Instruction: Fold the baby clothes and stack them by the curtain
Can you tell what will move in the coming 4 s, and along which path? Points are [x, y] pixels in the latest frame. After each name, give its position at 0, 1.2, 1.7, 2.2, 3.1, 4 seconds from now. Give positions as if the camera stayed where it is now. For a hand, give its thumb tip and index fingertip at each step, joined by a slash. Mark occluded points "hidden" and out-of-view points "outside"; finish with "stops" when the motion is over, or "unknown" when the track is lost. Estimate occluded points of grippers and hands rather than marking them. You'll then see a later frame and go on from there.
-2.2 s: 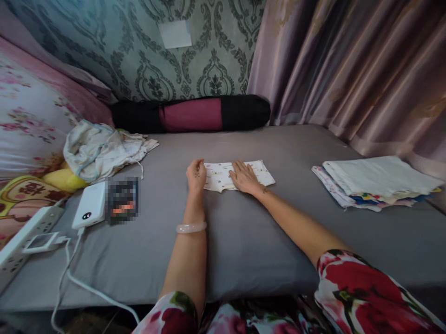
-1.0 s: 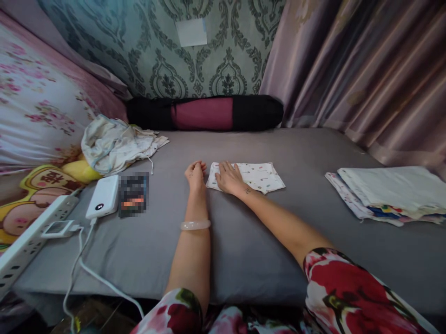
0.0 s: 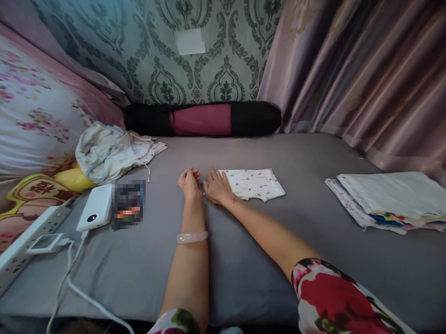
left hand: [192, 170]/[192, 168] [227, 177]/[230, 170] [236, 182]/[237, 177] [242, 183]/[241, 175] [239, 182]/[234, 174] [213, 175]/[208, 177]
right hand: [204, 181]/[208, 172] [237, 176]/[237, 168] unknown

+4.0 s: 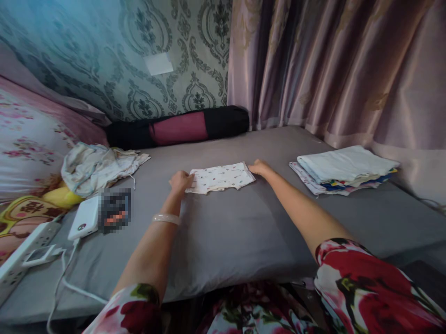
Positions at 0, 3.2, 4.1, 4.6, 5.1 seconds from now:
folded white patterned baby garment: [220, 177] [346, 162] [339, 162] [301, 157] [301, 157]
left hand: [193, 174]/[190, 178] [321, 165]/[309, 158] [324, 175]/[311, 163] [249, 182]/[250, 180] [187, 204]/[191, 203]
right hand: [246, 166]/[252, 166] [380, 150]/[382, 151] [345, 150]/[351, 152] unknown

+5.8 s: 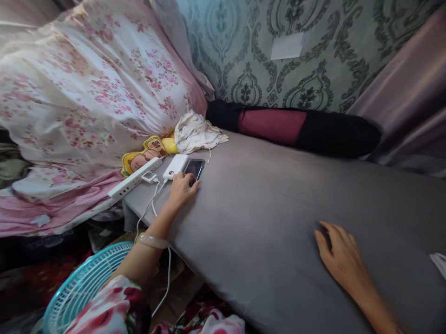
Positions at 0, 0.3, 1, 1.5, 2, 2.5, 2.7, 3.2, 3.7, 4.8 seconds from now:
white baby shirt with blue trim: [192, 131] [192, 131] [192, 131] [192, 131] [192, 131] [229, 144] [247, 151] [284, 184] [330, 187] [332, 201]
left hand: [199, 182]/[196, 180] [201, 179]/[196, 179] [226, 173]/[227, 175] [182, 147]/[181, 144] [181, 140]/[180, 138] unknown
right hand: [318, 234]/[318, 223] [318, 234]/[318, 223] [319, 236]/[319, 225] [316, 237]/[317, 227] [316, 235]/[317, 226] [318, 232]/[315, 225] [320, 225]/[313, 222] [316, 186]/[311, 189] [401, 178]/[392, 178] [381, 189]/[374, 189]

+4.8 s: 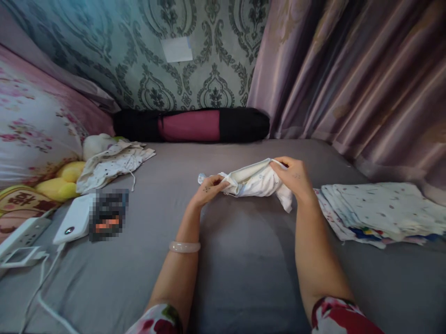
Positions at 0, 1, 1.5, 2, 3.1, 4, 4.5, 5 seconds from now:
white baby shirt with blue trim: [254, 180] [238, 163] [232, 158] [234, 147] [228, 172] [228, 178] [229, 223] [230, 215]
left hand: [231, 183]/[229, 185] [203, 132]/[199, 137] [203, 127]/[196, 128] unknown
right hand: [271, 162]/[269, 162] [272, 129]/[274, 133] [270, 123]/[271, 131] [278, 115]/[277, 124] [265, 123]/[265, 134] [273, 138]/[273, 141] [296, 153]/[294, 156] [250, 177]/[250, 178]

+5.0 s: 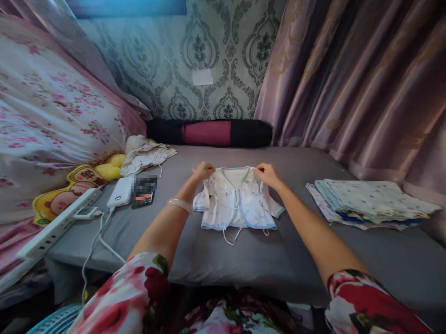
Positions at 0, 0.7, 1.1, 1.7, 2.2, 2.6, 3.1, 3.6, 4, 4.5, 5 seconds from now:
white baby shirt with blue trim: [238, 199] [237, 204] [237, 203] [237, 188] [237, 184] [239, 181] stops
left hand: [213, 171]/[215, 173] [221, 175]/[220, 179] [223, 173]/[223, 175] [224, 163]/[224, 164] [225, 160]/[224, 161] [233, 165]/[231, 162] [249, 185]/[247, 182] [248, 186]/[247, 182] [249, 188]/[247, 183] [247, 181]/[247, 179] [228, 168]/[231, 168]
right hand: [255, 169]/[255, 171] [247, 175]/[247, 177] [247, 173]/[246, 174] [246, 163]/[246, 164] [247, 161]/[247, 162] [262, 161]/[261, 167] [269, 182]/[270, 181] unknown

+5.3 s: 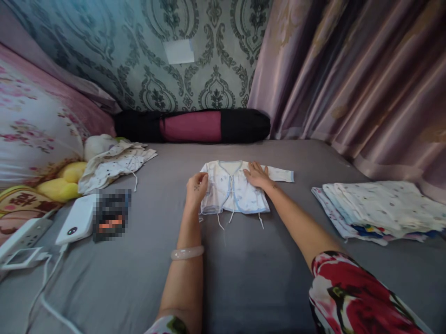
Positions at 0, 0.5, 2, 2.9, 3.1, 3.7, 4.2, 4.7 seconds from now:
left hand: [207, 176]/[209, 175] [203, 176]/[204, 176] [201, 193]/[203, 186] [173, 169]/[176, 169] unknown
right hand: [244, 170]/[247, 164] [231, 170]/[238, 163] [213, 170]/[210, 165] [210, 168]/[209, 165] [208, 169]/[208, 163] stops

